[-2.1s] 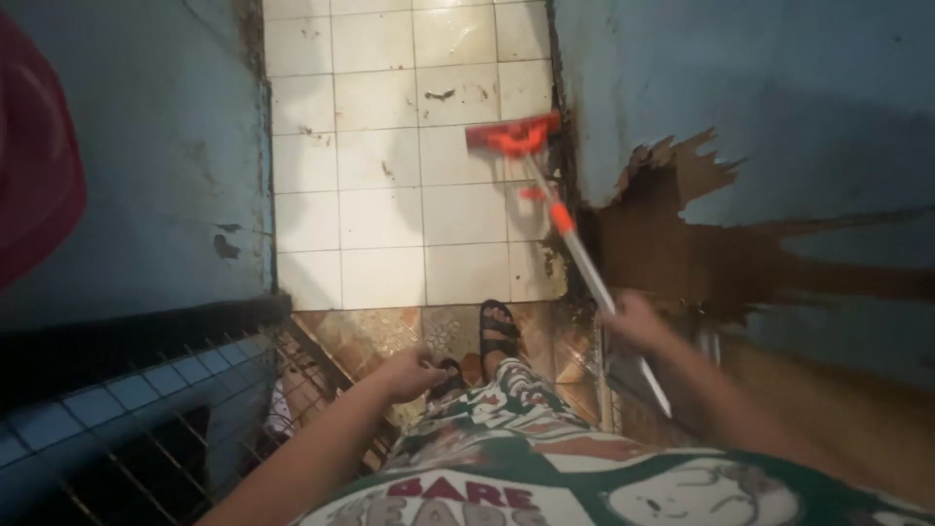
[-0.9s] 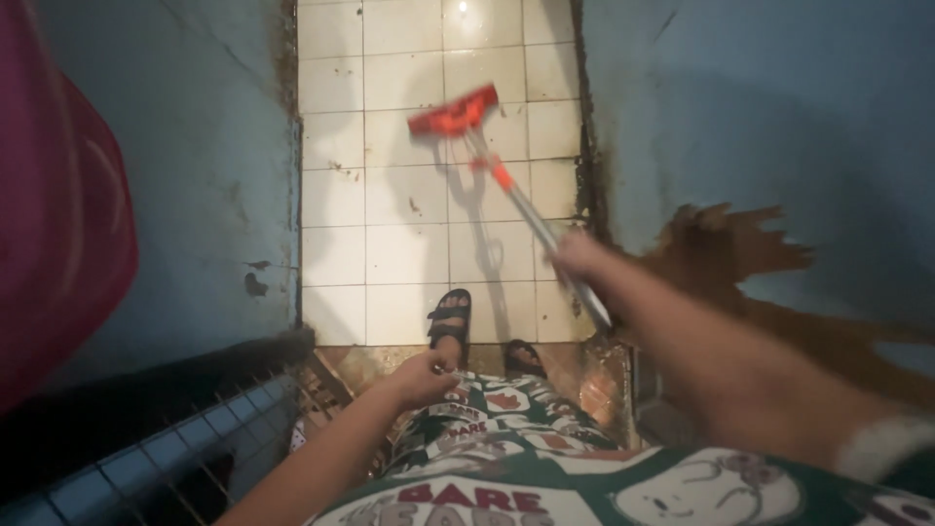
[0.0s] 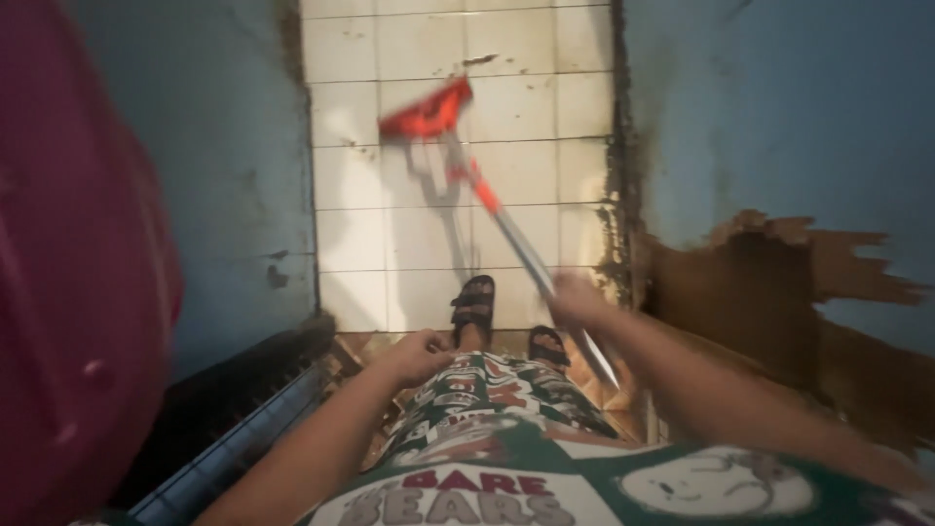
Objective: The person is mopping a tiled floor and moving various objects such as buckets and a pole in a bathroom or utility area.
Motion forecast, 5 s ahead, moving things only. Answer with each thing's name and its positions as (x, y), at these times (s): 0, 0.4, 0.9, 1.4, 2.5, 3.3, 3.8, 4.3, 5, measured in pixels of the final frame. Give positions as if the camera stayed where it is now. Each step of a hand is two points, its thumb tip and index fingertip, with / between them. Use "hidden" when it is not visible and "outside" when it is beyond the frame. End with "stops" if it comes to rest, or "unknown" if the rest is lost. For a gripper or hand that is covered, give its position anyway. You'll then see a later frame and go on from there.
orange sponge mop with metal handle: (486, 197) (477, 168) (472, 201) (500, 271) (416, 228) outside outside (383, 41) outside
left hand: (453, 360)/(443, 352) (451, 327)/(448, 330) (477, 322)/(479, 331) (510, 314)/(513, 244) (478, 237)/(465, 234) outside/(468, 0) outside (409, 94)/(402, 100) (433, 40)/(426, 41)
right hand: (545, 294)/(549, 298) (528, 279)/(533, 272) (537, 302)/(539, 299) (601, 385)/(590, 355) (546, 161)/(553, 180) outside outside outside outside

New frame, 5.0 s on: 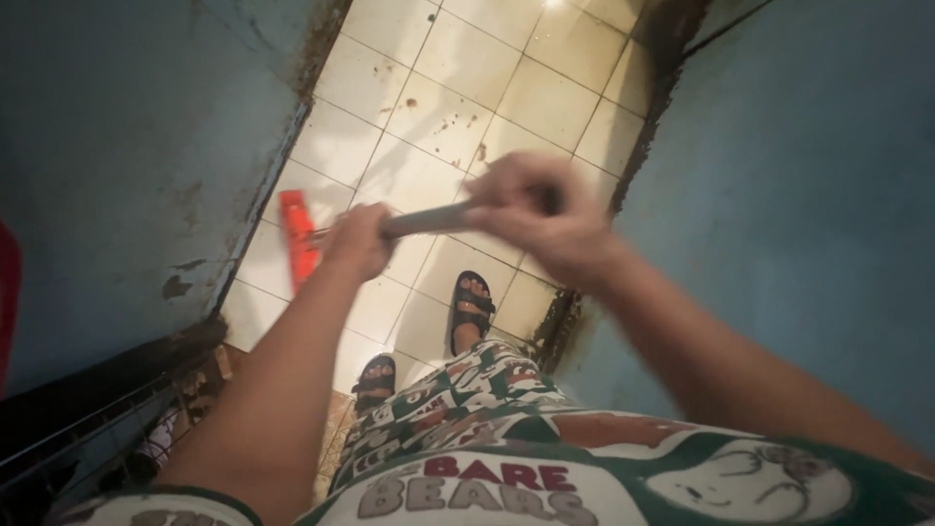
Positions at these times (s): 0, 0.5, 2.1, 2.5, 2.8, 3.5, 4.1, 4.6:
orange sponge mop with metal handle: (361, 234) (398, 214) (580, 64) (602, 55) (650, 146) outside outside outside
black wire mesh gate: (117, 424) (117, 424) hidden hidden hidden hidden outside outside
left hand: (396, 234)/(392, 228) (418, 220)/(417, 213) (590, 79)/(568, 73) (634, 98)/(611, 102) (668, 181)/(631, 181) outside outside outside
right hand: (479, 223)/(518, 221) (511, 226)/(547, 238) outside (669, 203)/(706, 189) (489, 490)/(489, 482) outside outside outside

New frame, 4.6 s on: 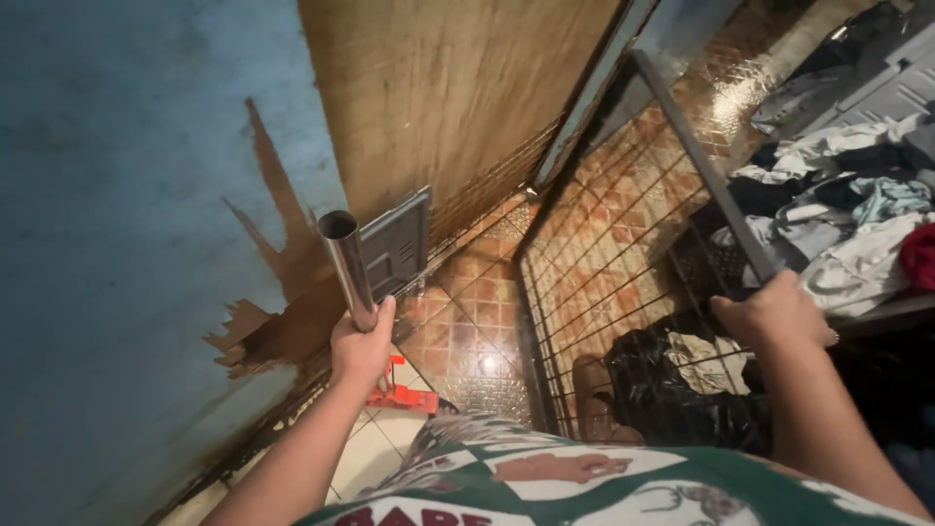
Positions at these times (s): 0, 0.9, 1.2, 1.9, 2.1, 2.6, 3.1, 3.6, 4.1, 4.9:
orange sponge mop with metal handle: (367, 321) (278, 387) (233, 396) (228, 364) (243, 352) (255, 323) stops
black wire mesh gate: (643, 270) (460, 314) (435, 326) (424, 301) (423, 294) (426, 280) (432, 267) (419, 261) stops
left hand: (392, 302)/(383, 323) (328, 342)/(320, 352) (270, 337)/(264, 353) (264, 323)/(247, 338) (281, 323)/(262, 343) (332, 373)/(323, 404) (362, 244)/(364, 250) (352, 254)/(355, 258) (360, 246)/(358, 252) (347, 269)/(351, 260)
right hand: (712, 303)/(784, 289) (495, 297)/(534, 277) (467, 303)/(503, 277) (454, 306)/(486, 269) (454, 310)/(487, 275) (435, 297)/(469, 269) (444, 282)/(464, 249) (429, 281)/(446, 254) (432, 283)/(455, 255) (428, 286)/(448, 260)

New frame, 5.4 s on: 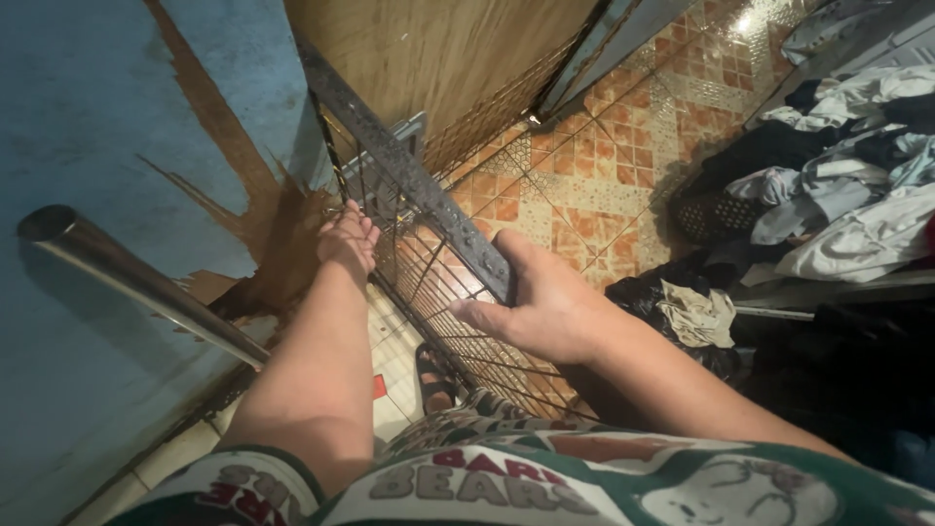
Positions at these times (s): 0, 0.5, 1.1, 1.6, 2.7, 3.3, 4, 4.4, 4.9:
orange sponge mop with metal handle: (231, 339) (231, 339) (231, 339) (265, 448) outside outside outside outside outside
black wire mesh gate: (438, 270) (446, 270) (459, 453) (459, 453) hidden hidden hidden hidden hidden
left hand: (353, 203)/(349, 209) (333, 211)/(350, 202) (337, 408)/(341, 412) outside outside outside outside outside outside
right hand: (455, 313)/(473, 271) (466, 311)/(475, 271) (317, 483)/(266, 445) (268, 355)/(257, 340) outside (236, 507)/(246, 474) outside (131, 503)/(146, 463) outside

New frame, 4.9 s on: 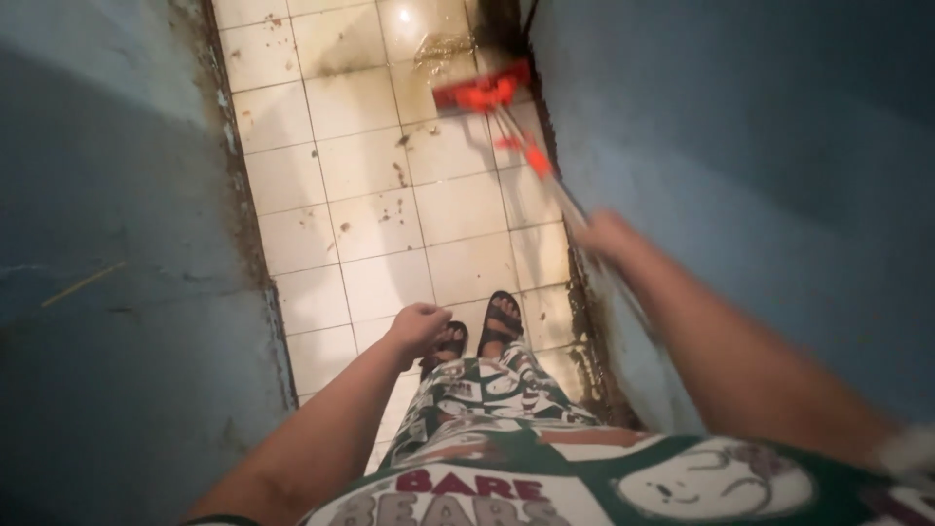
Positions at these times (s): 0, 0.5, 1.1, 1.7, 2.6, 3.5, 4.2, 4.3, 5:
orange sponge mop with metal handle: (539, 164) (574, 272) (543, 224) (469, 86) (499, 26) (533, 27) outside outside outside
left hand: (450, 312)/(449, 317) (465, 318)/(463, 328) (438, 309)/(439, 315) (412, 217)/(413, 227) (371, 169)/(373, 181) (417, 107)/(417, 122) (406, 27)/(407, 41) (407, 10)/(408, 27) outside
right hand: (576, 237)/(588, 242) (618, 354)/(623, 362) (594, 313)/(604, 294) (511, 142)/(523, 152) (535, 94)/(547, 104) (589, 94)/(600, 87) (598, 45)/(603, 36) (590, 37)/(598, 35) outside

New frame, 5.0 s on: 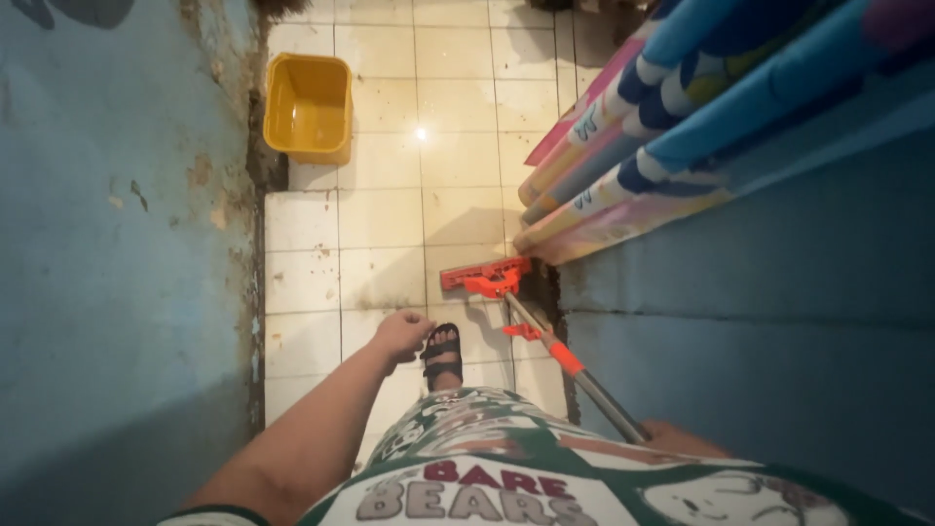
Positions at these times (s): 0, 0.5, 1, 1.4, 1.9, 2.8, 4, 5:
orange sponge mop with metal handle: (565, 358) (541, 296) (500, 168) (554, 183) (551, 118) (537, 57) outside outside
left hand: (433, 323)/(430, 333) (427, 299)/(423, 306) (409, 285)/(403, 294) (422, 251)/(418, 260) (464, 214)/(455, 223) (448, 78)/(445, 92) outside outside
right hand: (629, 444)/(631, 440) (596, 378)/(602, 378) (541, 219)/(547, 229) (599, 240)/(606, 255) (588, 167)/(593, 177) (599, 95)/(604, 97) outside outside

